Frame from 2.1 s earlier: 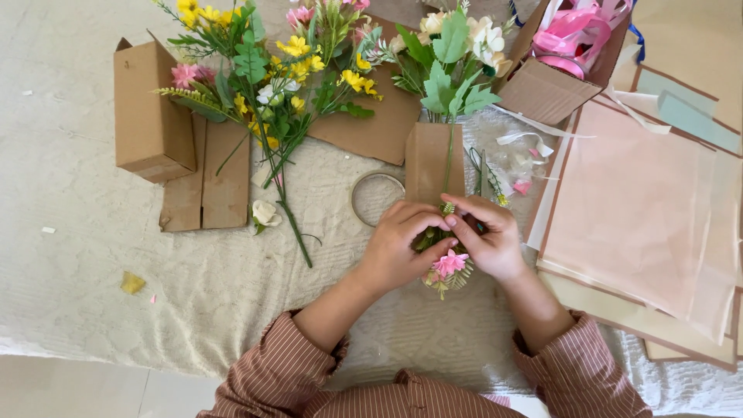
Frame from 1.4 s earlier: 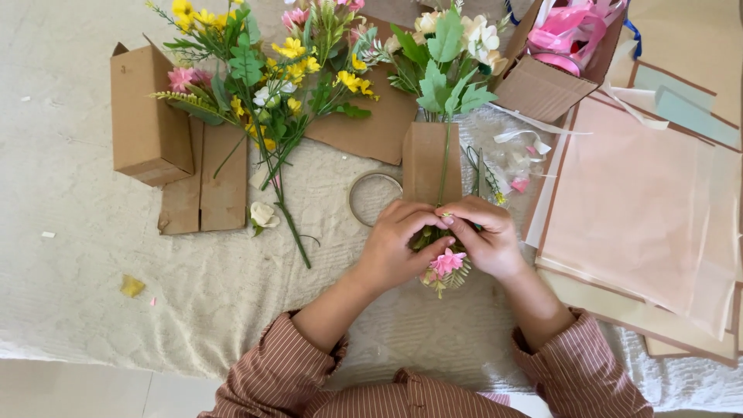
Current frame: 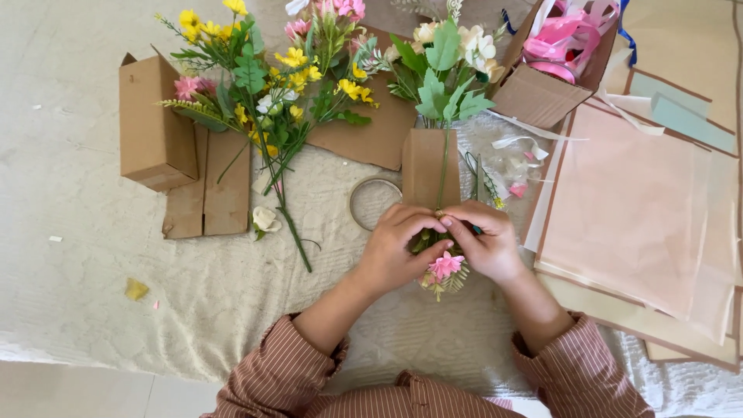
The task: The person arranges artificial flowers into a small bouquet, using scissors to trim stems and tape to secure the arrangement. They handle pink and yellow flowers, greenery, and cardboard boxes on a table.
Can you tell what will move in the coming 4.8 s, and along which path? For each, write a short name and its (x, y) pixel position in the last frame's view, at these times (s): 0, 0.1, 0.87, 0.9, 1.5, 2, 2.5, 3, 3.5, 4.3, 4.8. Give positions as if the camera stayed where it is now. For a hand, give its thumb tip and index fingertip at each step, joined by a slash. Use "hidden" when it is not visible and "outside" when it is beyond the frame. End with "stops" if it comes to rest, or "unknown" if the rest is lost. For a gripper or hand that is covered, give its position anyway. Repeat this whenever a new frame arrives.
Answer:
pink flower sprig with greenery: (442, 257) (443, 256) (442, 256) (442, 256) (432, 237) (432, 220) (442, 236) (438, 244) (433, 245) (424, 225) (461, 211)
left hand: (450, 242)/(444, 230) (451, 243)/(444, 232) (452, 241)/(445, 231) (452, 241)/(445, 231) (416, 219)/(429, 203) (413, 206)/(408, 190) (426, 215)/(429, 206) (444, 244)/(433, 218) (430, 226)/(433, 227) (393, 191)/(398, 194) (425, 219)/(420, 188)
right hand: (440, 218)/(435, 218) (445, 216)/(439, 204) (446, 216)/(448, 195) (446, 216)/(449, 193) (467, 217)/(472, 189) (454, 243)/(473, 220) (451, 230)/(457, 209) (445, 227)/(453, 221) (448, 225)/(456, 217) (446, 279)/(462, 215) (490, 216)/(484, 204)

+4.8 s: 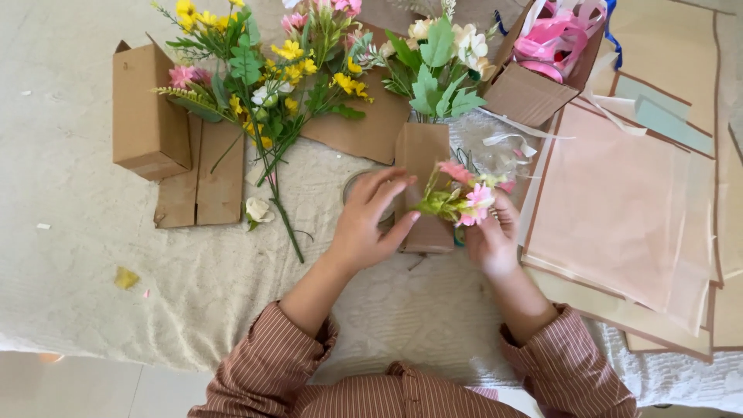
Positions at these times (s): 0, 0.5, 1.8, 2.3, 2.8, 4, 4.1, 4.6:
pink flower sprig with greenery: (453, 203) (448, 188) (452, 197) (439, 193) (437, 185) (445, 194) (442, 191) (434, 195)
left hand: (419, 210)/(414, 178) (411, 210)/(412, 198) (413, 209)/(417, 202) (399, 205)/(406, 205) (413, 208)/(408, 199) (424, 216)/(426, 198) (423, 215)/(423, 200) (412, 212)/(413, 195)
right hand: (481, 210)/(475, 198) (508, 197)/(485, 180) (430, 235)/(438, 199) (425, 232)/(420, 218) (427, 221)/(429, 196) (456, 205)/(452, 201) (456, 206)/(455, 206) (463, 229)/(449, 204)

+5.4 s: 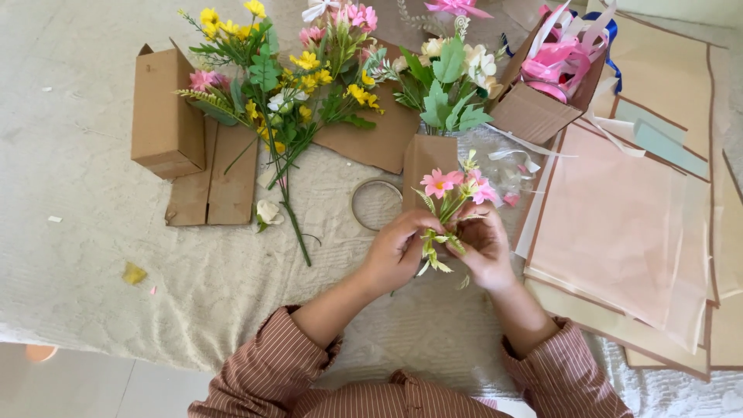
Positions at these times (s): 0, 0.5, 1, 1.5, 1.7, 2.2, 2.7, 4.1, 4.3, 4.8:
left hand: (422, 228)/(442, 227) (418, 228)/(441, 227) (420, 228)/(431, 224) (424, 225)/(417, 203) (427, 223)/(419, 203) (425, 218)/(419, 208) (432, 222)/(425, 206) (429, 226)/(434, 219) (431, 223)/(438, 213) (432, 226)/(439, 220)
right hand: (448, 240)/(463, 219) (442, 244)/(445, 230) (446, 239)/(436, 230) (440, 239)/(434, 230) (440, 238)/(435, 228) (440, 235)/(435, 228) (438, 238)/(436, 232) (440, 232)/(431, 224) (440, 232)/(432, 222) (445, 233)/(445, 210)

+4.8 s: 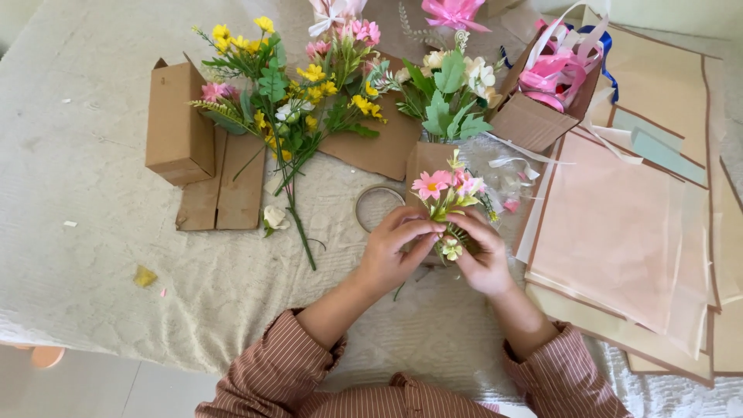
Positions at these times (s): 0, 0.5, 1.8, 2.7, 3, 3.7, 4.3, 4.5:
right hand: (448, 237)/(447, 215) (446, 239)/(451, 215) (434, 242)/(444, 209) (440, 244)/(445, 218) (439, 243)/(439, 223) (436, 248)/(438, 220) stops

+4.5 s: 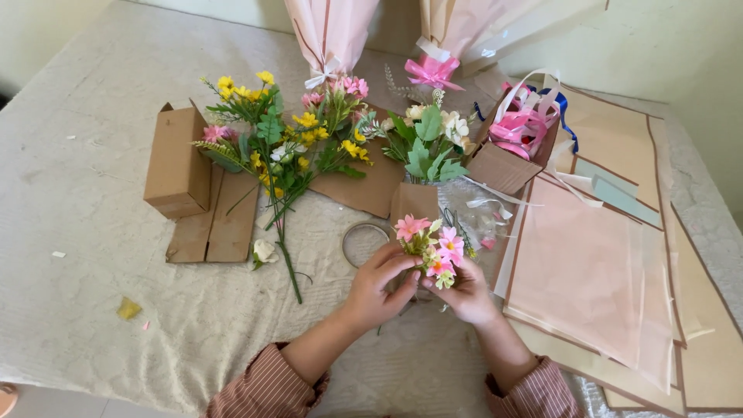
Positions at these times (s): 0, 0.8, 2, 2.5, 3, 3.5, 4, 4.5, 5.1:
pink flower sprig with greenery: (427, 248) (449, 278) (452, 292) (482, 244) (507, 223) (505, 249) (518, 250) (527, 247) (527, 247)
left hand: (417, 270)/(424, 261) (425, 289)/(404, 268) (419, 285)/(419, 254) (421, 279)/(426, 275) (426, 298)/(424, 300) (417, 296)/(417, 293) (419, 294)/(419, 294) (418, 298)/(416, 298) (315, 215)/(308, 192)
right hand: (422, 284)/(430, 250) (509, 256)/(444, 232) (432, 265)/(422, 246) (463, 265)/(456, 242) (501, 239)/(490, 236) (492, 271)/(493, 278) (504, 268)/(511, 270) (456, 255)/(464, 248) (458, 269)/(455, 263)

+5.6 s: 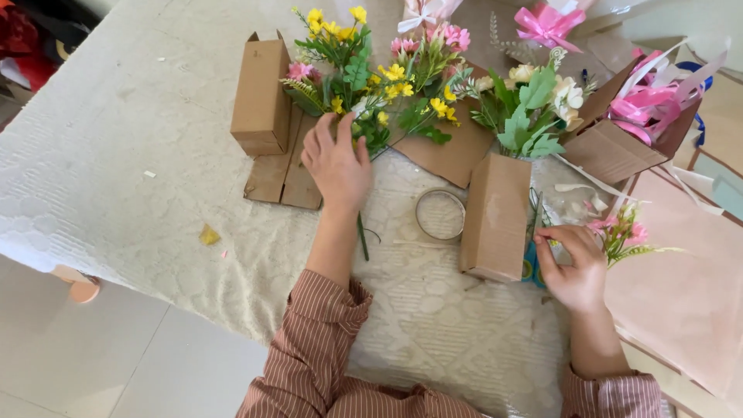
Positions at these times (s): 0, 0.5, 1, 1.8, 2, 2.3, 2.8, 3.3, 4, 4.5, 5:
yellow flower sprig: (383, 93) (372, 99) (610, 236) (611, 239) (611, 240) (557, 227) (516, 219) (499, 211) (454, 189) (453, 192) (464, 207)
thin green sprig with tiny yellow buds: (543, 215) (543, 215) (543, 215) (543, 215) (543, 215) (543, 212) (543, 208) (570, 219) (531, 253) (521, 264) (537, 243)
left hand: (362, 140)/(352, 119) (351, 146)/(350, 141) (503, 243)/(512, 242) (508, 250)/(518, 248) (511, 257)/(519, 253) (511, 259)/(514, 248) (483, 255)/(489, 244) (484, 244)/(500, 252) (493, 254)/(474, 244) (486, 238)/(467, 236) (506, 265)/(482, 260)
right hand: (539, 233)/(538, 233) (535, 235)/(532, 235) (573, 280)/(589, 247) (558, 271)/(575, 258) (566, 269)/(569, 258) (530, 268)/(531, 258) (535, 232)/(535, 225) (580, 215)/(577, 208) (532, 270)/(535, 266) (524, 272)/(523, 279) (514, 295)/(518, 269)

